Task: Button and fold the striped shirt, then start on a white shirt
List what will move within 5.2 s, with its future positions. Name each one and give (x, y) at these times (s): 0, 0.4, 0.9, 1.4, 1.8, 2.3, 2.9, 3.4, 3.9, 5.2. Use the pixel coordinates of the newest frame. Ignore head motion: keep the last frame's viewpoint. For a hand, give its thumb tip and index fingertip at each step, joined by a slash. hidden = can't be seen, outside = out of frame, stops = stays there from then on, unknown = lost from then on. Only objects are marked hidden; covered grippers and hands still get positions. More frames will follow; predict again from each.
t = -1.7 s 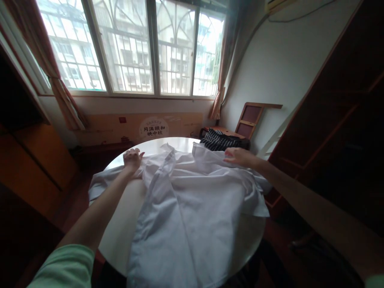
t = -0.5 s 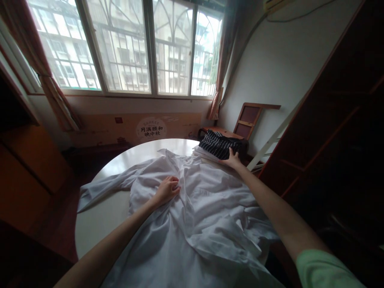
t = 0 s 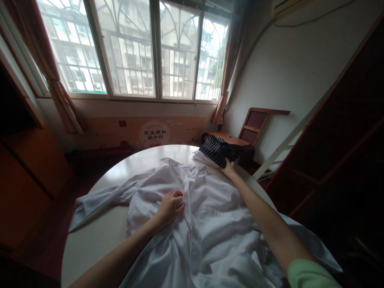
white button-up shirt: (192, 226) (190, 229) (192, 249) (190, 242) (188, 250) (190, 250) (192, 248) (193, 248) (193, 249) (193, 252)
left hand: (184, 204)/(183, 208) (182, 204)/(181, 208) (191, 219)/(178, 223) (179, 180)/(178, 183) (181, 187)/(177, 180) (181, 190)/(182, 180) (182, 187)/(180, 182) (180, 187)/(181, 183) stops
right hand: (219, 168)/(226, 158) (216, 167)/(225, 155) (196, 178)/(195, 179) (195, 172)/(193, 167) (184, 180)/(184, 180) (183, 190)/(182, 187) (186, 186)/(186, 184) (188, 181)/(188, 182) (186, 184)/(184, 181) (185, 186)/(183, 182)

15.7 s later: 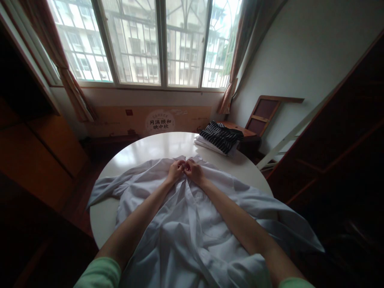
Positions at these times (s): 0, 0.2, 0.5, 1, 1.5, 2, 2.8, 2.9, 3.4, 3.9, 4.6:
white button-up shirt: (191, 217) (191, 217) (190, 218) (190, 215) (190, 215) (190, 215) (192, 218) (192, 217) (190, 216) (191, 205) (188, 215)
right hand: (186, 169)/(185, 168) (186, 169)/(185, 168) (186, 169)/(185, 168) (186, 168)/(185, 167) (186, 168)/(185, 167) (185, 168)/(184, 167) (186, 167)/(187, 167) (186, 166)/(186, 166) (220, 176)/(225, 175) (223, 153)/(227, 147) (193, 183)/(197, 186)

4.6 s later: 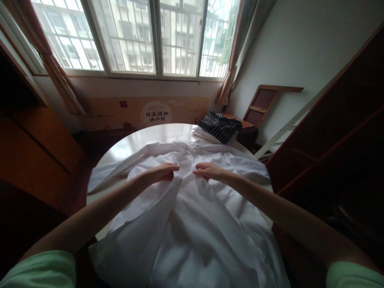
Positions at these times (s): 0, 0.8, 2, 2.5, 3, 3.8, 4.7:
white button-up shirt: (187, 204) (186, 207) (173, 202) (174, 202) (174, 201) (185, 202) (187, 205)
left hand: (184, 168)/(183, 175) (143, 169)/(141, 166) unknown
right hand: (191, 174)/(196, 176) (151, 225)/(145, 203) (242, 182)/(245, 186) (237, 181)/(234, 174) (234, 178)/(230, 173) (242, 172)/(246, 165) outside

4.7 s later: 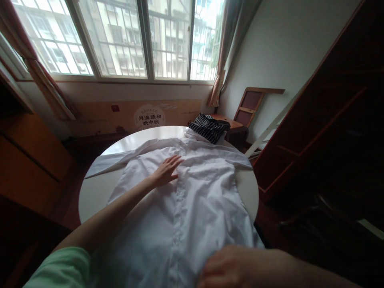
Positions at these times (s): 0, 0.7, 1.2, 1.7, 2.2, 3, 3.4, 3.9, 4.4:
left hand: (178, 174)/(183, 161) (142, 170)/(142, 168) (180, 165)/(178, 162) (176, 167)/(175, 165) (178, 160)/(180, 162) (177, 161)/(177, 160) stops
right hand: outside (212, 167)/(209, 164) (178, 163)/(182, 164) (174, 164)/(181, 164) (183, 157)/(186, 159) (181, 159)/(182, 159) (184, 158)/(183, 159) (183, 160)/(183, 161) (186, 161)/(184, 160)

